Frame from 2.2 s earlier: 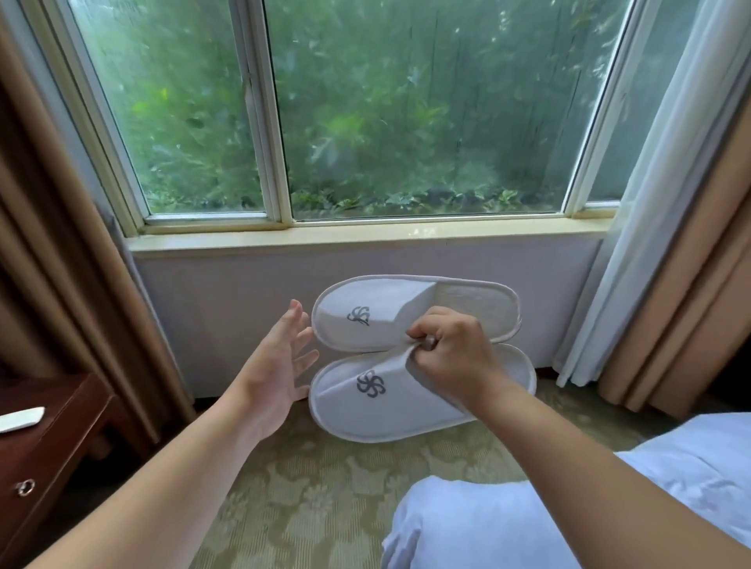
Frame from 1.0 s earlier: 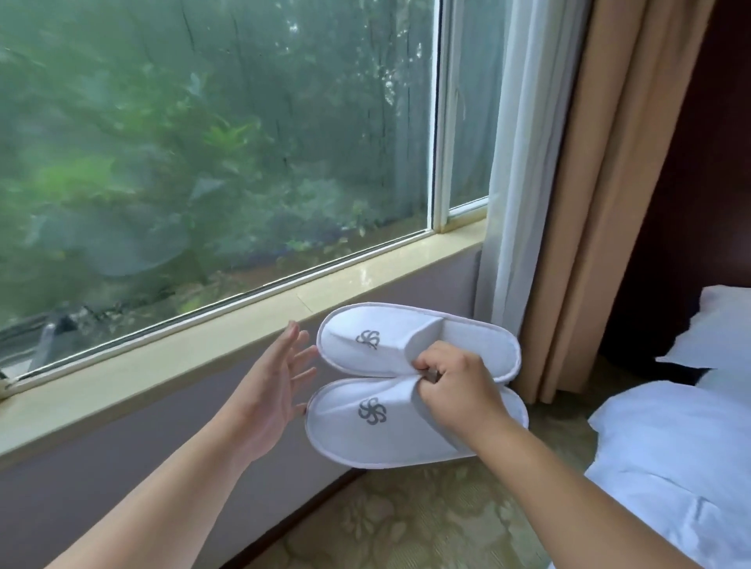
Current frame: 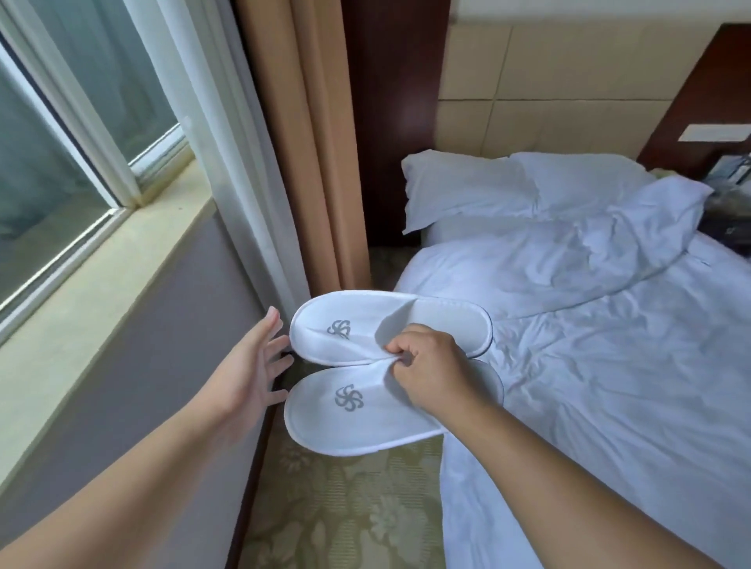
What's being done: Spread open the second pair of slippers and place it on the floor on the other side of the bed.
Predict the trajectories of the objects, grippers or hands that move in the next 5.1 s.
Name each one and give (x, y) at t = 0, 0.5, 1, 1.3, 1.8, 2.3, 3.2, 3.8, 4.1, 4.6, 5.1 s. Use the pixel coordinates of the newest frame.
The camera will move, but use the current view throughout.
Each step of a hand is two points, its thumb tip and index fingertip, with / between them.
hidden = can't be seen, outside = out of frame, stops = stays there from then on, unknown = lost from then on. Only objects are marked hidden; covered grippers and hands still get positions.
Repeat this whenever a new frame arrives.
white slipper with flower logo: (390, 325) (408, 333) (386, 374) (383, 397) (398, 410) (400, 414) (400, 417) (400, 412) stops
white slipper with flower logo: (391, 405) (408, 381) (384, 409) (380, 427) (398, 434) (397, 440) stops
left hand: (279, 311)/(284, 316) (347, 315)/(340, 330) (343, 358)/(338, 371) (345, 380)/(342, 392) (370, 394)/(369, 404) (377, 398)/(381, 407) (375, 395)/(372, 404) (377, 390)/(374, 399) stops
right hand: (399, 362)/(385, 354) (416, 354)/(408, 351) (390, 387)/(385, 386) (386, 408)/(382, 407) (407, 420)/(403, 419) (410, 427)/(405, 425) (428, 392)/(438, 413) (428, 389)/(437, 407) (427, 388)/(438, 404) (429, 386)/(438, 403) (428, 388)/(432, 396)

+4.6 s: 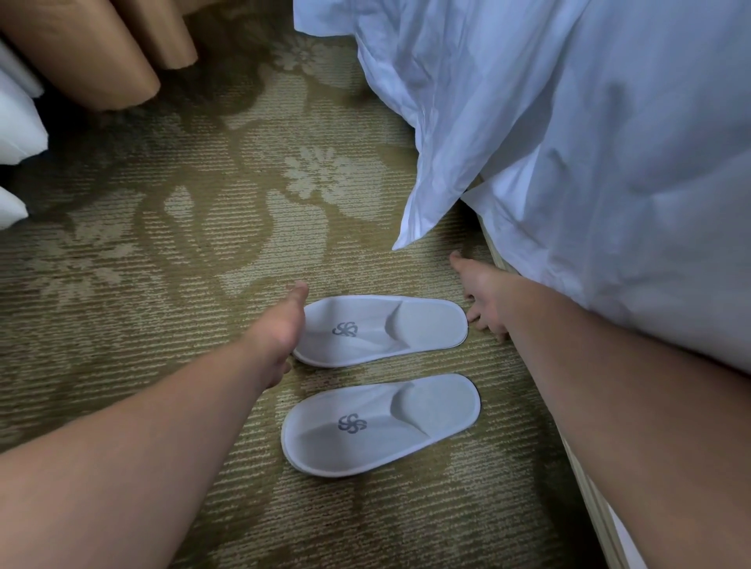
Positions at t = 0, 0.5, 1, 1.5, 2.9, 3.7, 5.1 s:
white slipper with flower logo: (380, 422) (380, 422) (380, 422) (384, 421) (389, 398) stops
left hand: (301, 277)/(296, 300) (308, 284)/(302, 303) (283, 311)/(279, 338) (300, 347)/(296, 380) (305, 348)/(301, 375) (301, 340)/(298, 370) (275, 287)/(270, 320)
right hand: (451, 249)/(470, 292) (450, 254)/(455, 276) (457, 273)/(484, 310) (468, 332)/(483, 366) (465, 310)/(481, 341) (461, 300)/(481, 328) (451, 251)/(477, 283)

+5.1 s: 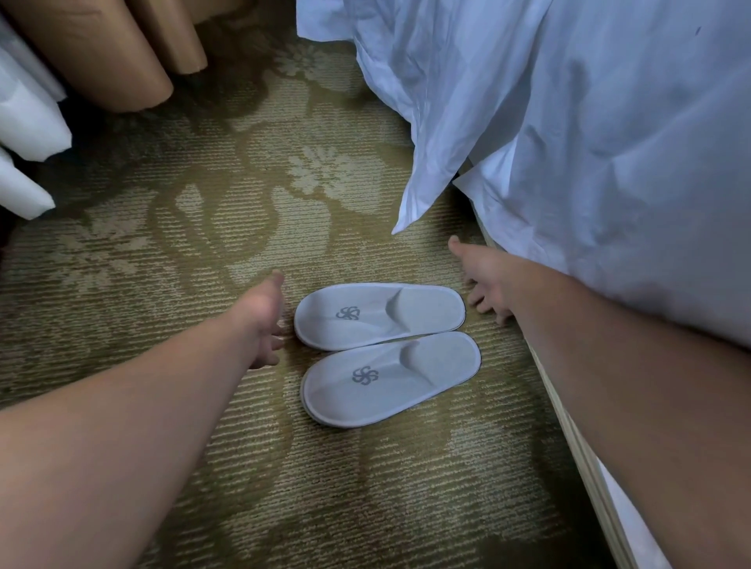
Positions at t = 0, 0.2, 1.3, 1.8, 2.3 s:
left hand: (282, 272)/(277, 306) (285, 264)/(279, 294) (291, 267)/(285, 299) (302, 302)/(286, 341) (308, 317)/(286, 357)
right hand: (447, 237)/(473, 269) (444, 238)/(469, 272) (439, 243)/(460, 275) (451, 279)/(478, 316) (454, 289)/(477, 318)

